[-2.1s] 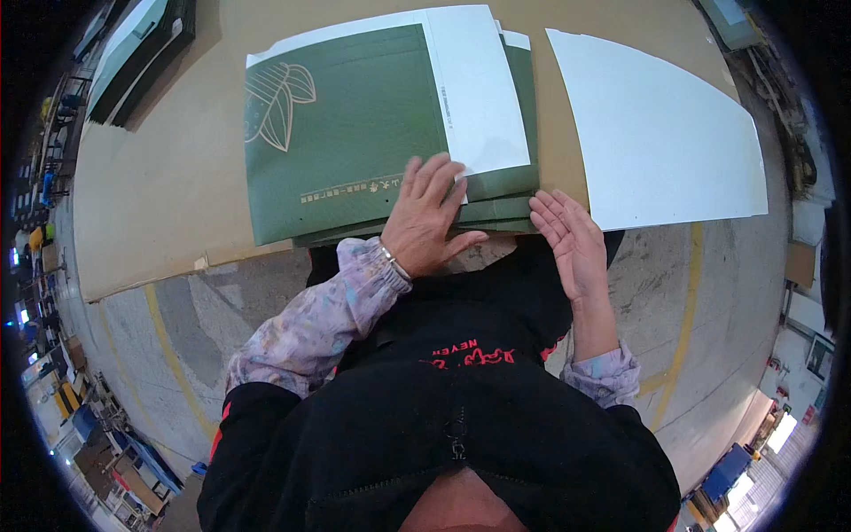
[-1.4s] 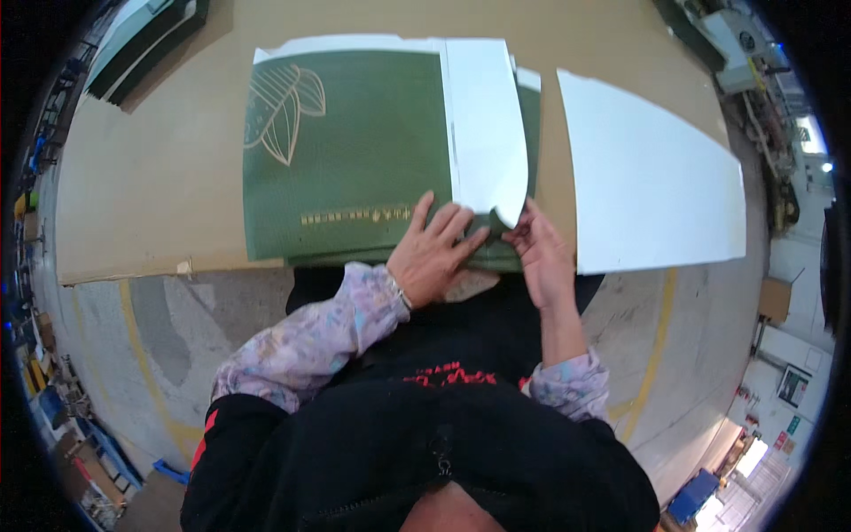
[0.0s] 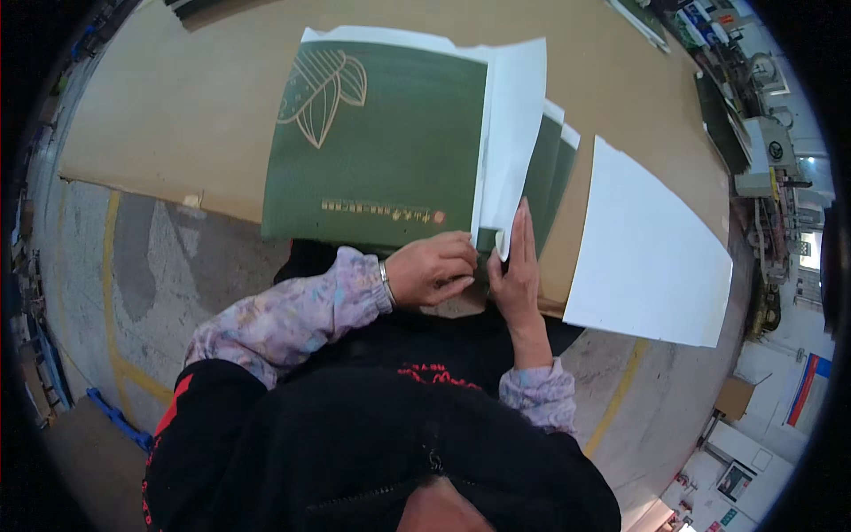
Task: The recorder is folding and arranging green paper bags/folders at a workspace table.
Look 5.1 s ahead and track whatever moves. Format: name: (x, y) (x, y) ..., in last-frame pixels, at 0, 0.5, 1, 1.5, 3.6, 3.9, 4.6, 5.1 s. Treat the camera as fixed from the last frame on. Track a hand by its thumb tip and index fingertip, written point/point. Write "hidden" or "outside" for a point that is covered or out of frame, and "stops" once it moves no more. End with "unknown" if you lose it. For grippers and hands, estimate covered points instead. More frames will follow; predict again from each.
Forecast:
green paper bag with gold leaf print: (396, 140) (395, 153) (385, 151) (385, 163) (371, 169) stops
left hand: (463, 285)/(471, 275) (441, 238)/(457, 245) (441, 235)/(443, 241) (438, 248)/(438, 258) (437, 254)/(437, 276) stops
right hand: (498, 255)/(521, 208) (488, 263)/(495, 223) (485, 267)/(481, 220) (457, 271)/(468, 218) (460, 213)/(474, 168) unknown

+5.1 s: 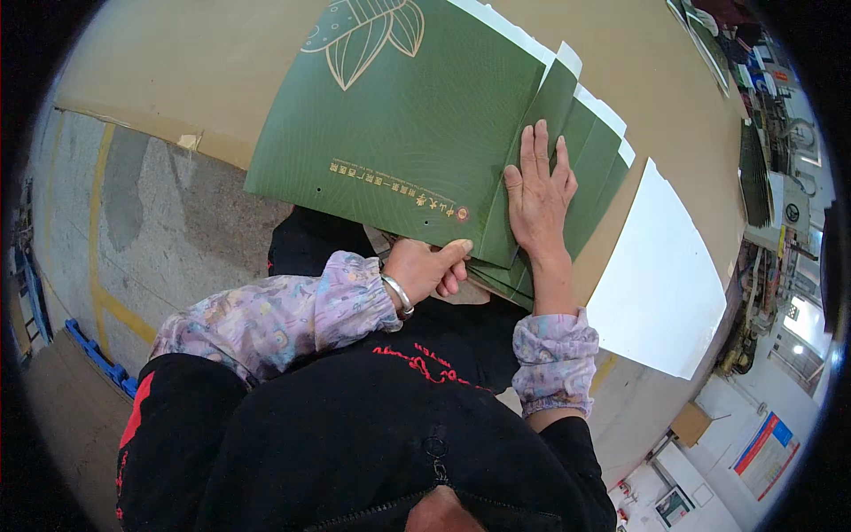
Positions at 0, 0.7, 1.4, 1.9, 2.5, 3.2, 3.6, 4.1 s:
green paper bag with gold leaf print: (412, 128) (420, 123) (420, 122) (426, 115) (426, 106) (435, 116) (434, 117) (460, 126)
left hand: (465, 243)/(460, 264) (466, 249)/(456, 274) (503, 293)/(499, 269) (476, 193)/(482, 133) (476, 194)/(485, 135) (470, 188)/(485, 132) (468, 192)/(476, 128) (442, 230)/(481, 211)
right hand: (507, 170)/(528, 129) (558, 123)/(573, 100) (552, 125)/(568, 102) (548, 126)/(566, 103) (544, 127)/(564, 102) (542, 44)/(562, 23) (482, 225)/(524, 185) (517, 268)/(533, 239)

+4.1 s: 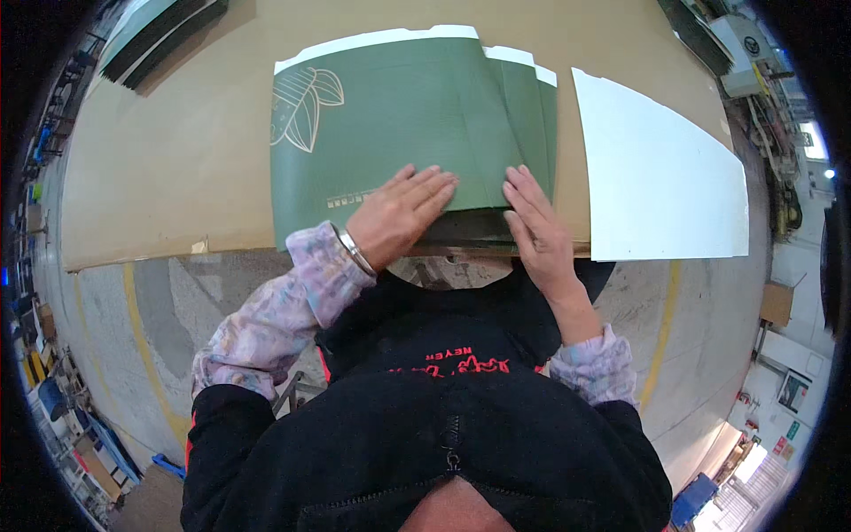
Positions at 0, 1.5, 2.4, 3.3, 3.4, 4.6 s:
green paper bag with gold leaf print: (392, 130) (385, 140) (444, 220) stops
green paper bag with white inside: (657, 176) (657, 176) (657, 176) (499, 97) (493, 102) (447, 119)
left hand: (431, 218)/(452, 187) (442, 252)/(457, 228) (412, 270)/(435, 198) (321, 160)/(331, 145) (313, 157)/(324, 146) (418, 177)/(393, 174)
right hand: (508, 217)/(506, 186) (438, 52)/(468, 28) (569, 247)/(608, 219) (283, 229)/(264, 178) (301, 241)/(286, 178) (491, 185)/(511, 185)

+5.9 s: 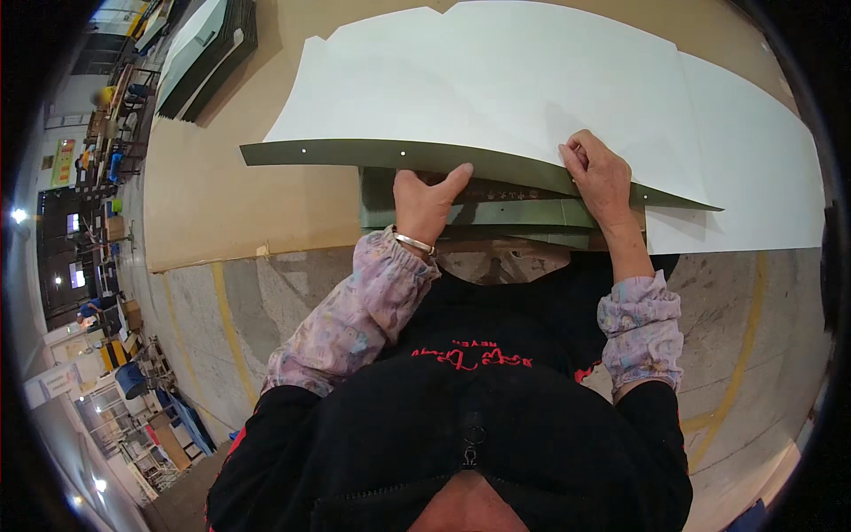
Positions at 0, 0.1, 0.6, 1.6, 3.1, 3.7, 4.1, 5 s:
green paper bag with white inside: (492, 100) (493, 100) (576, 83) (485, 91) (448, 125) (444, 115) (439, 116) (428, 136)
left hand: (467, 166)/(459, 168) (469, 169)/(457, 165) (483, 177)/(486, 125) (484, 230)/(474, 157) (549, 252)/(551, 190) (556, 253)/(556, 196) (535, 258)/(544, 246) (483, 194)/(492, 197)
right hand: (564, 148)/(575, 151) (562, 148)/(574, 150) (547, 195)/(561, 161) (495, 181)/(484, 174) (611, 188)/(603, 174) (549, 200)/(564, 128) (563, 198)/(547, 133) (550, 213)/(529, 161)

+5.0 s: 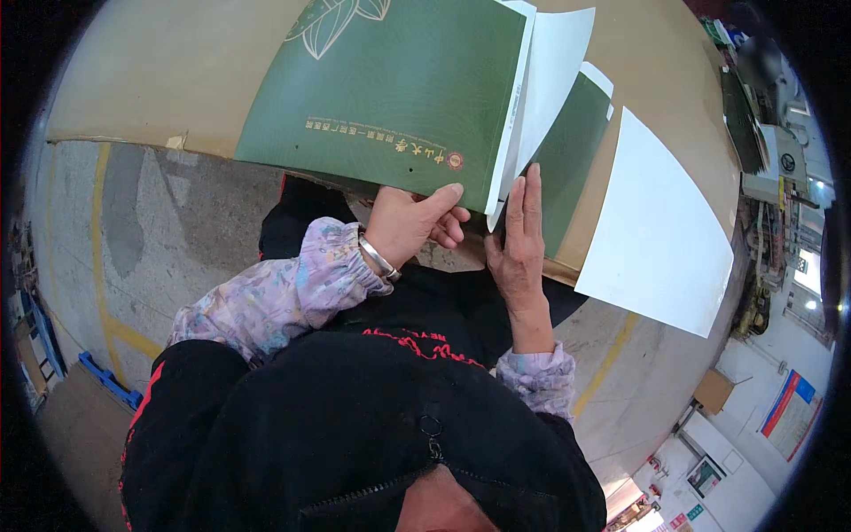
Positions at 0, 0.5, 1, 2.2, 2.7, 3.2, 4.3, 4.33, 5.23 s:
green paper bag with white inside: (402, 90) (400, 99) (396, 104) (389, 104) (398, 110) (397, 104) (403, 101) (403, 101) (401, 91)
left hand: (458, 184)/(460, 189) (454, 201)/(451, 225) (452, 206)/(447, 228) (455, 207)/(451, 230) (453, 208)/(451, 231) (453, 213)/(450, 236) (487, 238)/(482, 199) (493, 217)/(494, 149) (463, 206)/(464, 130)
right hand: (500, 225)/(518, 176) (471, 228)/(493, 172) (469, 226)/(486, 171) (486, 185)/(501, 134) (493, 165)/(510, 115) (492, 164)/(504, 116) (501, 119)/(516, 83) (502, 120)/(517, 84) (516, 51)/(542, 30)

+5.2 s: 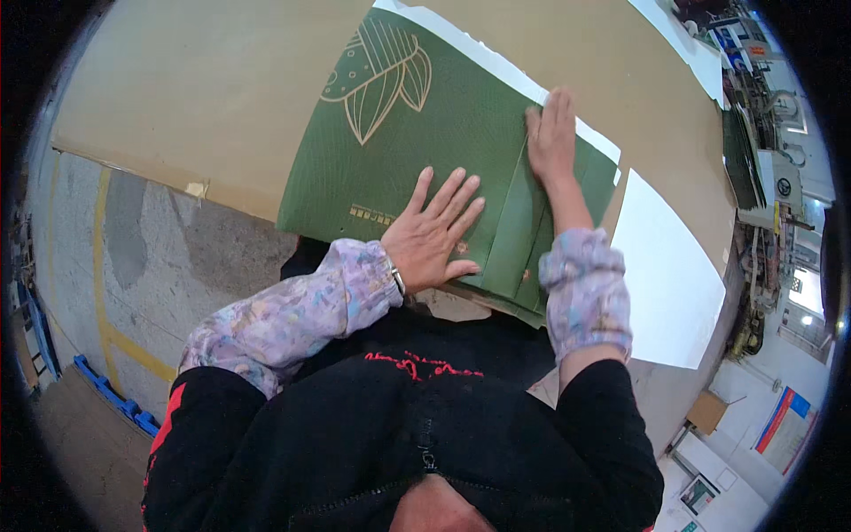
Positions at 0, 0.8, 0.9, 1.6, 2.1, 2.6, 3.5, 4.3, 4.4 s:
green paper bag with white inside: (419, 153) (466, 171) (466, 174) (471, 161) (471, 163) (480, 159) (485, 163) (471, 159) (475, 161)
left hand: (475, 272)/(479, 199) (504, 307)/(513, 213) (504, 307)/(512, 214) (498, 306)/(514, 232) (495, 301)/(523, 254) (482, 298)/(498, 272) (462, 302)/(488, 289) (461, 310)/(490, 292) (467, 314)/(496, 293)
right hand: (529, 112)/(555, 90) (524, 281)/(538, 247) (519, 281)/(532, 250) (518, 211)/(561, 173) (555, 111)/(585, 97) (504, 217)/(539, 185) (489, 257)/(521, 226) (566, 119)/(590, 107) (571, 119)/(596, 110)

